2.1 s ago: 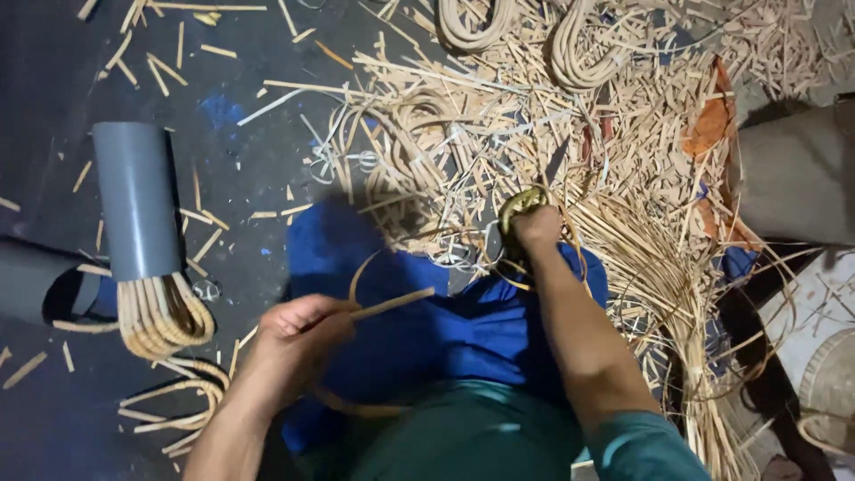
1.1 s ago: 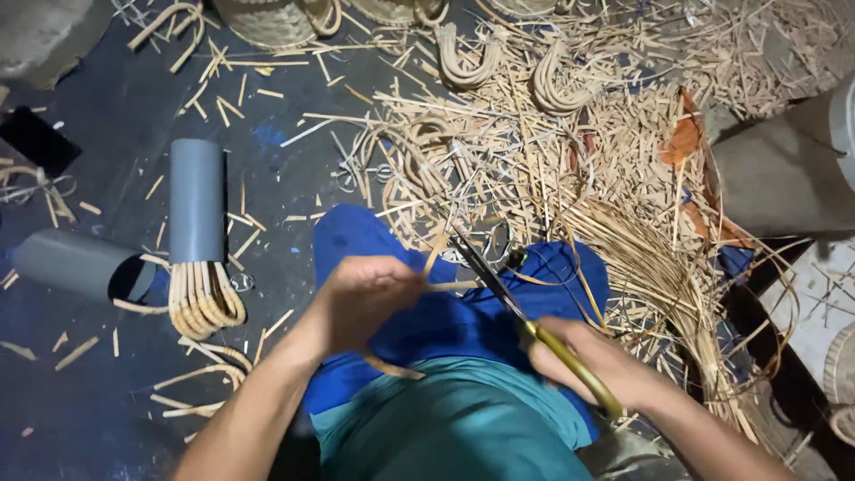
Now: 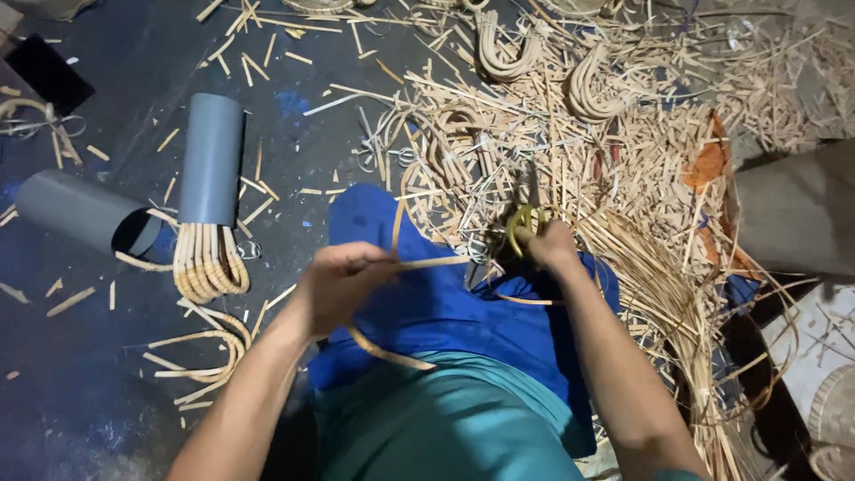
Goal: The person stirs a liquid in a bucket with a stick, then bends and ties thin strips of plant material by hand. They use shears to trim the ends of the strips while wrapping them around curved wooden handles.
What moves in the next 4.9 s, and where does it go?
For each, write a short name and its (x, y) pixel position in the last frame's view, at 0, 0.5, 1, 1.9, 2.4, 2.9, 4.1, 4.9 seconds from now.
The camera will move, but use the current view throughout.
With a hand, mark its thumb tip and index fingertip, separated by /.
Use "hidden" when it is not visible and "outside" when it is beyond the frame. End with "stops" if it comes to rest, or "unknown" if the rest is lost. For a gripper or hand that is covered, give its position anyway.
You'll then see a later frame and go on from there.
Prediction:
curved wooden handle wrapped with a thin strip: (347, 305) (423, 309) (450, 319) (450, 316) (447, 316) stops
left hand: (391, 268)/(396, 267) (478, 283)/(481, 286) (503, 289)/(502, 289) (501, 285)/(504, 288) (497, 291)/(499, 292) (498, 294)/(498, 296) (494, 289)/(493, 291) (493, 288)/(492, 291)
right hand: (519, 231)/(536, 243) (498, 265)/(493, 259) (531, 258)/(536, 259) (518, 291)/(517, 282) (555, 279)/(528, 284) (547, 292)/(531, 291) (526, 289)/(532, 294) (526, 290)/(517, 287)

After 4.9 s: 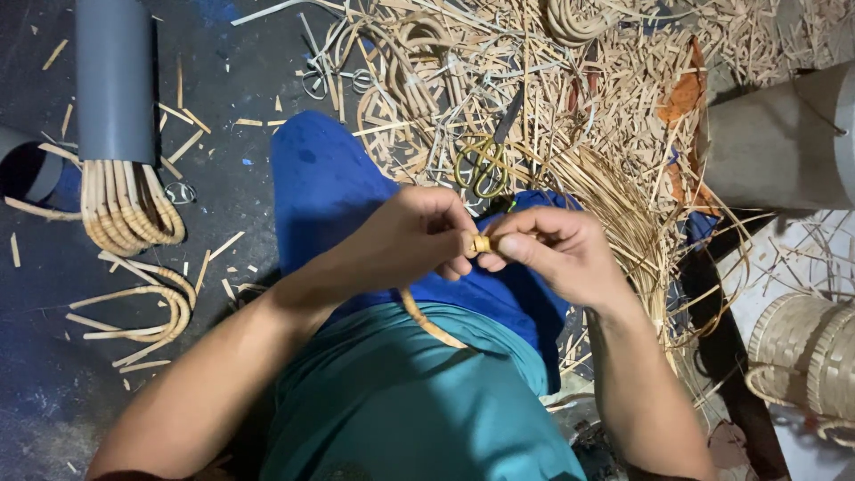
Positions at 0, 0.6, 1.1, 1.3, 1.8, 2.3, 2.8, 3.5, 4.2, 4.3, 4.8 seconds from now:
curved wooden handle wrapped with a thin strip: (409, 270) (407, 269) (407, 272) (412, 276) (418, 282) (436, 269) (423, 216) (437, 254) (431, 257) (431, 259) (442, 260)
left hand: (470, 239)/(468, 243) (467, 239)/(463, 240) (468, 251)/(465, 254) (471, 251)/(469, 255) (479, 255)/(468, 256) (482, 238)/(463, 236) (484, 260)/(488, 246) (488, 252)/(492, 235) (475, 274)/(474, 248) (475, 275)/(473, 251) (477, 241)/(482, 231)
right hand: (507, 241)/(495, 237) (483, 257)/(483, 239) (494, 250)/(485, 249) (490, 243)/(481, 254) (491, 232)/(485, 250) (501, 234)/(499, 221) (516, 235)/(519, 230) (511, 246)/(513, 251) (498, 267)/(502, 264) (496, 268)/(501, 264) (498, 249)/(497, 247)

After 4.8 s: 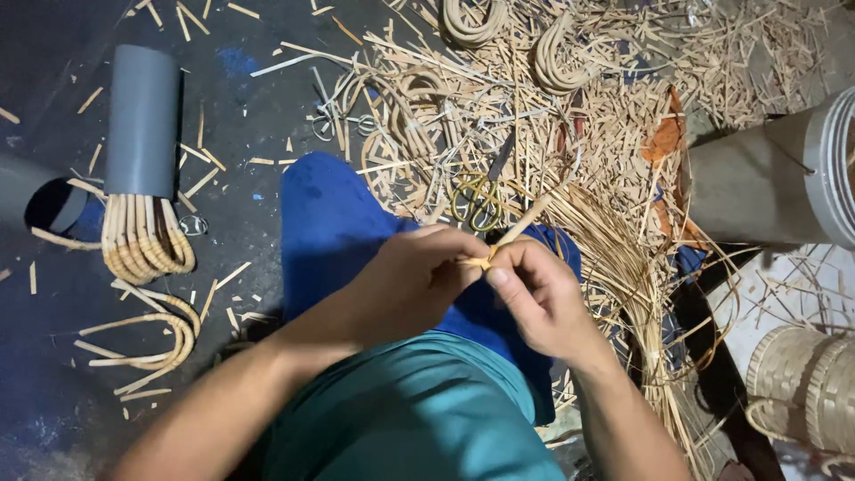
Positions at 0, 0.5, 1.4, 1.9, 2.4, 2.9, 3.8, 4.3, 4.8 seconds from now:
curved wooden handle wrapped with a thin strip: (441, 287) (419, 303) (399, 318) (438, 318) (429, 360) (447, 383) (429, 393) (429, 409) (447, 433)
left hand: (472, 269)/(476, 260) (455, 260)/(463, 261) (419, 277)/(418, 277) (428, 289)/(443, 274) (381, 370)/(411, 364) (375, 405)/(388, 395) (364, 417)/(382, 402) (384, 414)/(400, 406) (403, 445)/(415, 439)
right hand: (493, 276)/(493, 274) (476, 268)/(480, 272) (432, 296)/(420, 286) (452, 276)/(445, 282) (408, 382)/(416, 373) (419, 411)/(440, 391) (423, 419)/(427, 398) (454, 430)/(458, 418) (436, 459)/(459, 445)

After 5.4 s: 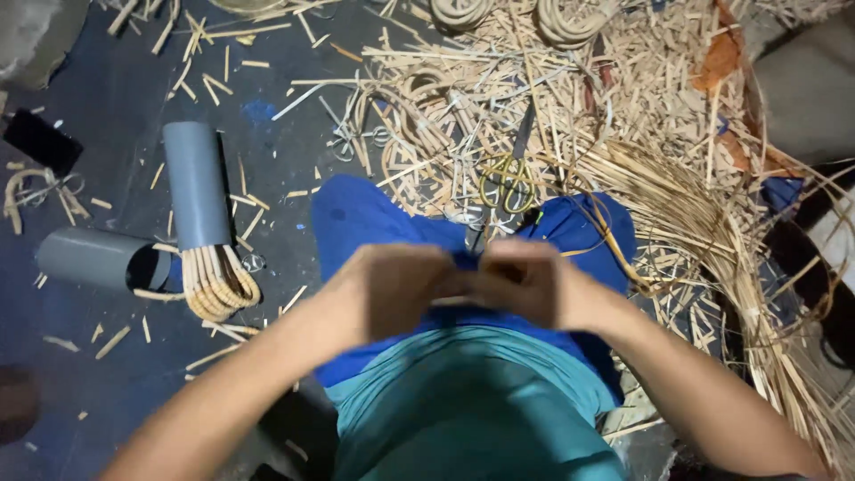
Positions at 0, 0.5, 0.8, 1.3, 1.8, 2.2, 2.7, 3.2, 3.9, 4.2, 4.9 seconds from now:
shears with brass-colored handles: (514, 163) (514, 163) (514, 163) (514, 163) (514, 163) (514, 163) (514, 163) (514, 163) (514, 163) (520, 163) (515, 192)
curved wooden handle wrapped with a thin strip: (468, 287) (574, 250) (540, 359) (527, 340) (539, 373) (516, 362) (407, 253) (359, 281) (369, 264) (305, 251) (228, 200)
left hand: (435, 294)/(446, 289) (513, 226)/(516, 215) (504, 341)/(521, 326) (523, 360)/(529, 349) (474, 410)/(469, 402) (472, 354)/(464, 338) (396, 238)/(405, 234) (323, 254)/(336, 265) (341, 256)/(352, 250) (250, 263)/(266, 250) (192, 255)/(188, 242)
right hand: (482, 288)/(498, 294) (555, 216)/(561, 227) (551, 347)/(567, 339) (542, 368)/(562, 359) (512, 419)/(532, 411) (515, 391)/(541, 386) (415, 264)/(426, 263) (337, 288)/(357, 283) (377, 249)/(394, 249) (498, 170)/(511, 169) (513, 174)/(508, 192)

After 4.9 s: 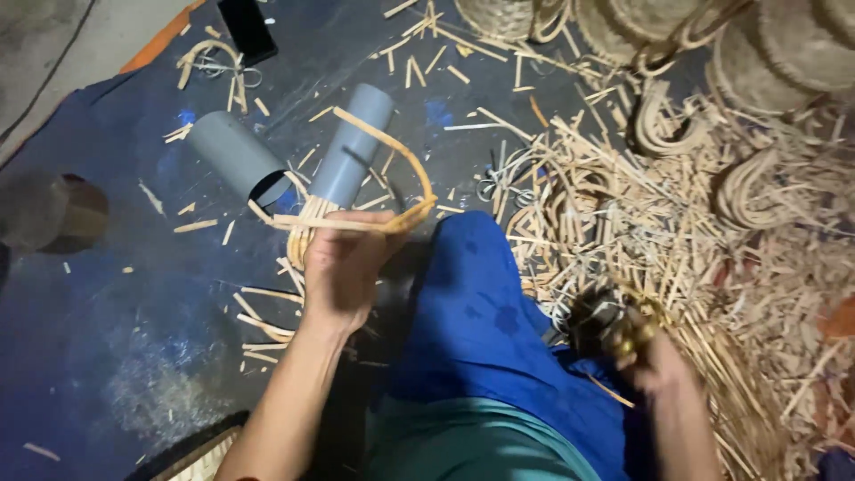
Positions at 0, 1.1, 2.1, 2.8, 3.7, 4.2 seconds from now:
shears with brass-colored handles: (625, 327) (534, 328) (593, 301) (581, 304) stops
curved wooden handle wrapped with a thin strip: (426, 207) (524, 255) (506, 308) (518, 355) (560, 375) (608, 363)
gray pipe packed with curved handles: (347, 155) (347, 155) (347, 155) (347, 155) (347, 155) (422, 193)
left hand: (368, 235)/(371, 221) (479, 275)/(470, 251) (480, 310)/(474, 287) (483, 306)/(452, 235) (385, 179)/(321, 141) (405, 237)/(402, 177)
right hand: (631, 310)/(614, 322) (532, 370)/(563, 327) (570, 309)/(599, 293) (509, 380)/(509, 301) (528, 378)/(573, 315) (575, 372)/(605, 303)

